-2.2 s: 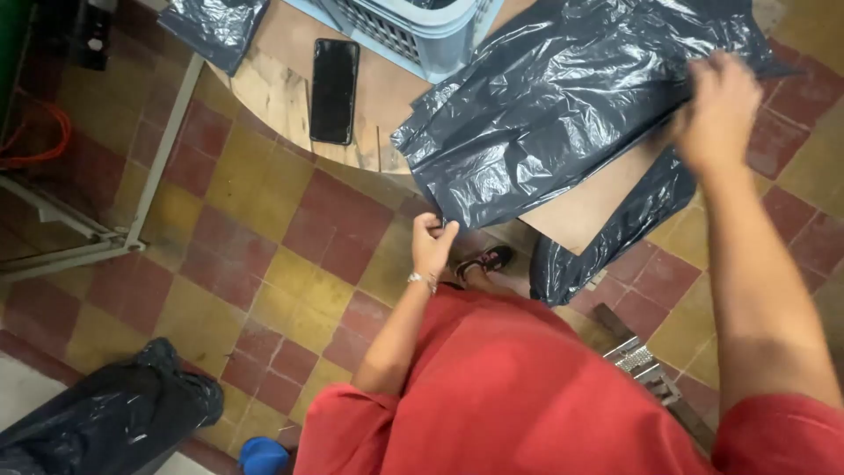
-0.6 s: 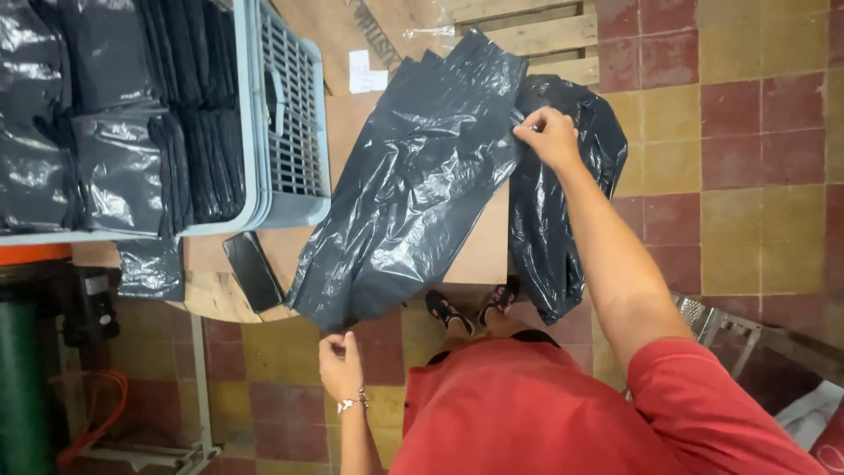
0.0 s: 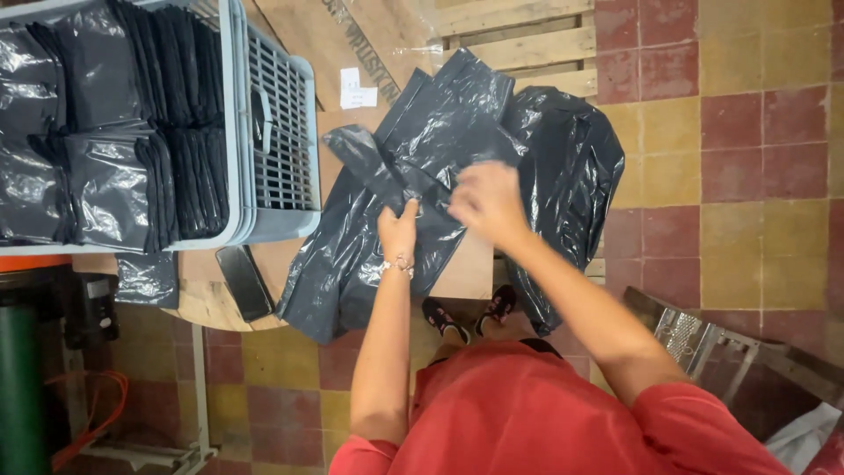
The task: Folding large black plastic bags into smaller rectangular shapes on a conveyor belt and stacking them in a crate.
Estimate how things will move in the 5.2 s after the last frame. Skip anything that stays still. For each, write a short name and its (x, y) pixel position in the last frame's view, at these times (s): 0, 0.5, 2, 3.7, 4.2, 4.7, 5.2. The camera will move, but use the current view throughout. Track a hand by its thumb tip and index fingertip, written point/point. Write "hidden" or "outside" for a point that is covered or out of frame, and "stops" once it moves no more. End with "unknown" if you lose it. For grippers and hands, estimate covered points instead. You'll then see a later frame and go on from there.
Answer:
black plastic bag: (422, 165) (424, 164) outside outside outside outside outside
left hand: (413, 202)/(410, 201) (397, 228)/(397, 227) outside outside outside outside/(10, 470) outside
right hand: (446, 202)/(456, 197) (471, 152)/(474, 158) outside outside outside outside outside

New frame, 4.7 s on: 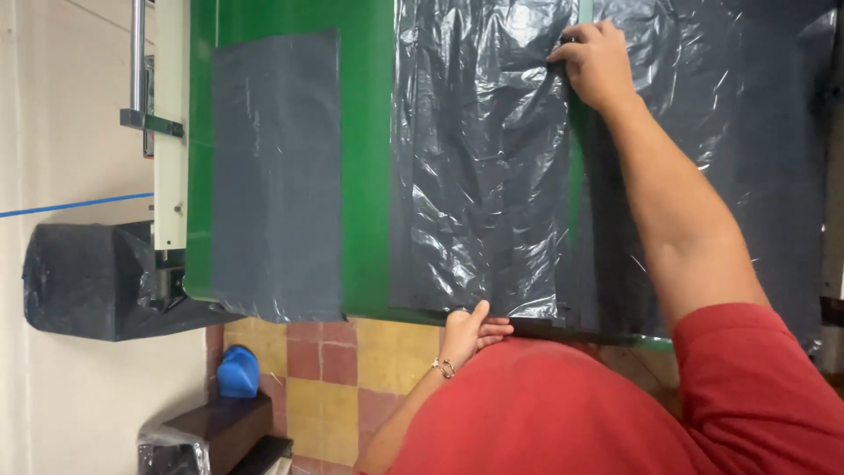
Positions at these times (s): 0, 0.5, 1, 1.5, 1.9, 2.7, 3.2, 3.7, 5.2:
black plastic bag: (485, 158) (512, 152) (512, 152) (512, 152) (512, 152) (512, 152) hidden hidden hidden
black plastic bag: (725, 152) (725, 152) (683, 166) (692, 161) (674, 156) (564, 165) (487, 151) (477, 164) (478, 153)
left hand: (488, 300)/(503, 323) (479, 308)/(476, 326) (628, 316)/(652, 289) (622, 321)/(635, 296) (787, 223)/(744, 197) (656, 3)/outside (413, 96)/(405, 76) (403, 112)/(389, 80) (503, 226)/(507, 176)
right hand: (571, 54)/(549, 58) (644, 205)/(647, 188) (743, 341)/(772, 361) (743, 328)/(781, 345) (754, 335)/(794, 334) (523, 305)/(502, 283) (379, 278)/(375, 269) (387, 312)/(393, 287) (531, 266)/(562, 263)

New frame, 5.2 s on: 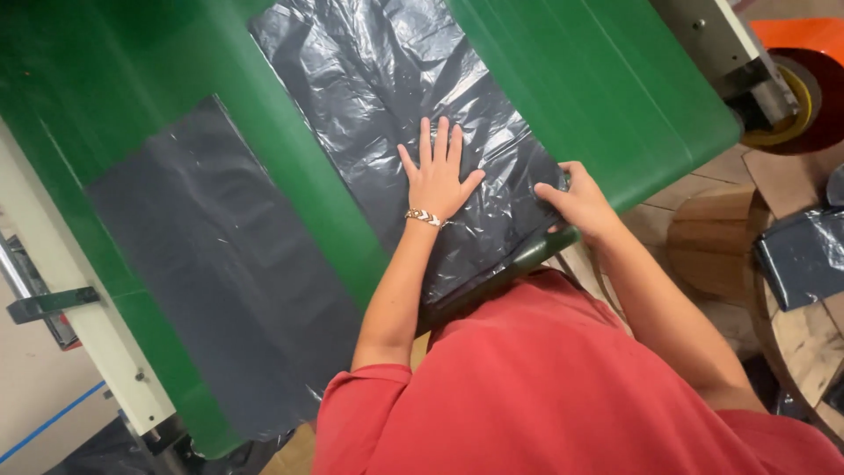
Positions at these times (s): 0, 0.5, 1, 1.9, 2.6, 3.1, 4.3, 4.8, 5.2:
black plastic bag: (415, 132) (414, 136) (366, 30) (369, 52) (381, 80) (387, 80) (407, 101) (389, 86) (375, 51)
left hand: (482, 174)/(458, 130) (388, 139)/(385, 133) (256, 121)/(307, 140) (414, 90)/(387, 55) (305, 107)/(304, 105) (405, 92)/(380, 60) (404, 161)/(403, 157) (333, 104)/(336, 119) (239, 10)/(254, 6)
right hand: (531, 187)/(551, 172) (546, 193)/(530, 192) outside outside (463, 49)/(453, 55) (351, 85)/(337, 46) (415, 176)/(393, 148) (432, 89)/(413, 75) outside

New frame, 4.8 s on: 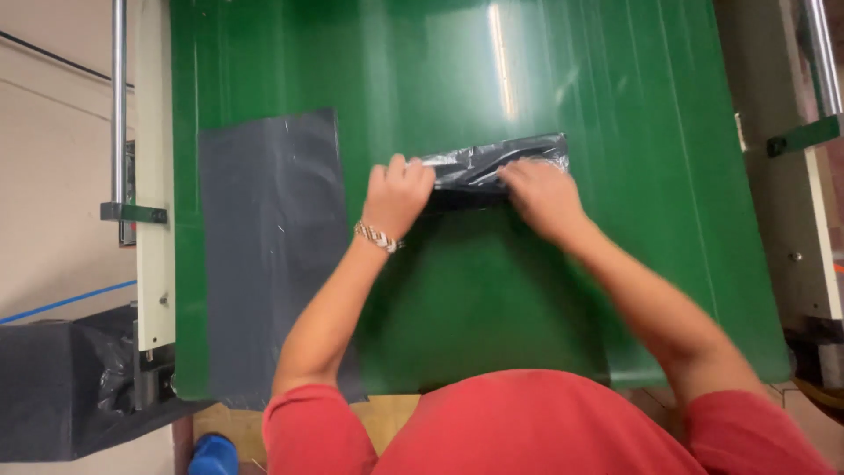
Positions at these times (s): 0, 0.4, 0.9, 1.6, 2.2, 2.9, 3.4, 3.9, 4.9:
black plastic bag: (477, 174) (480, 141) (474, 147) (479, 159) (476, 159) (478, 167) (485, 167) (510, 229) (522, 203)
left hand: (422, 171)/(419, 182) (386, 67)/(399, 69) (467, 164)/(462, 133) (455, 185)/(454, 163) (454, 185)/(451, 186) (466, 181)/(444, 137) (439, 206)/(435, 202) (478, 205)/(491, 234) (411, 370)/(373, 332)
right hand: (513, 189)/(502, 172) (532, 52)/(524, 57) (509, 91)/(512, 93) (523, 184)/(525, 175) (520, 165)/(520, 168) (482, 170)/(509, 124) (463, 222)/(464, 162) (510, 278)/(490, 262) (419, 369)/(399, 360)

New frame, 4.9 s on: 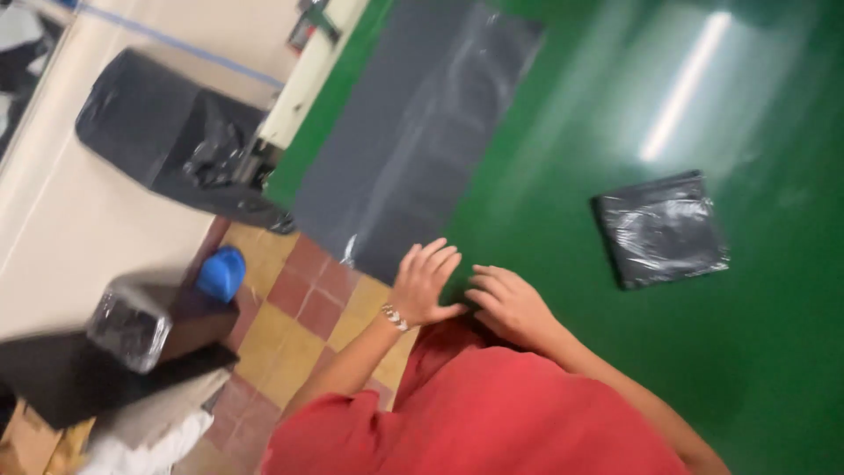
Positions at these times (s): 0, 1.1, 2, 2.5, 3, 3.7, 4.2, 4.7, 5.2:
black plastic bag: (415, 132) (442, 72) (465, 89) (465, 86) (462, 83) (459, 80) (403, 69) (410, 92) (417, 131)
left hand: (468, 307)/(460, 255) outside (325, 35)/(307, 7) (338, 43)/(321, 10) (338, 34)/outside outside (355, 1)/(361, 26) (370, 124)/(374, 86) (383, 178)/(380, 176)
right hand: (474, 311)/(466, 292) (535, 27)/(533, 43) (529, 42)/(550, 42) (525, 39)/(550, 33) (524, 41)/(542, 35) (523, 35)/(539, 28) (460, 127)/(451, 109) (448, 156)/(452, 137) (371, 174)/(377, 163)

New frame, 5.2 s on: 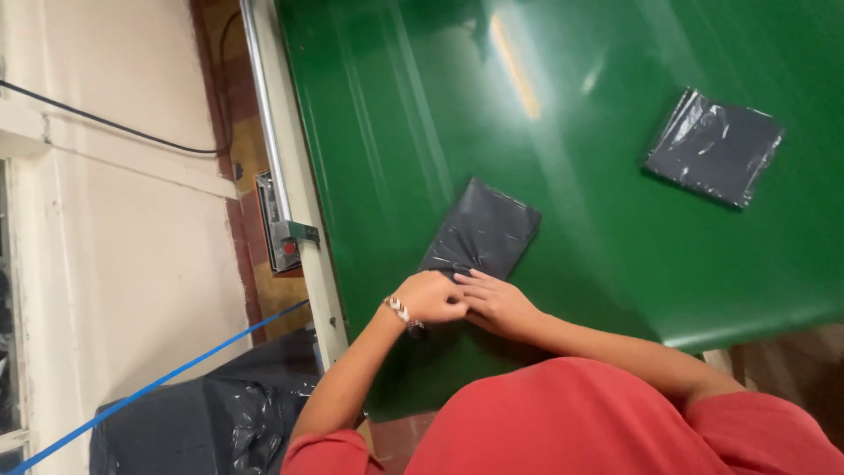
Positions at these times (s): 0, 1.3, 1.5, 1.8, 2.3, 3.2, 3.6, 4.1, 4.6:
black plastic bag: (475, 244) (734, 146) (717, 147) (715, 151) outside outside outside outside outside
left hand: (470, 307)/(459, 307) (696, 123)/(675, 121) (684, 127)/(666, 126) (689, 126)/(650, 117) outside outside outside outside outside
right hand: (461, 313)/(458, 299) (752, 170)/(812, 131) (741, 168)/(790, 131) (749, 171)/(795, 131) outside outside outside outside outside

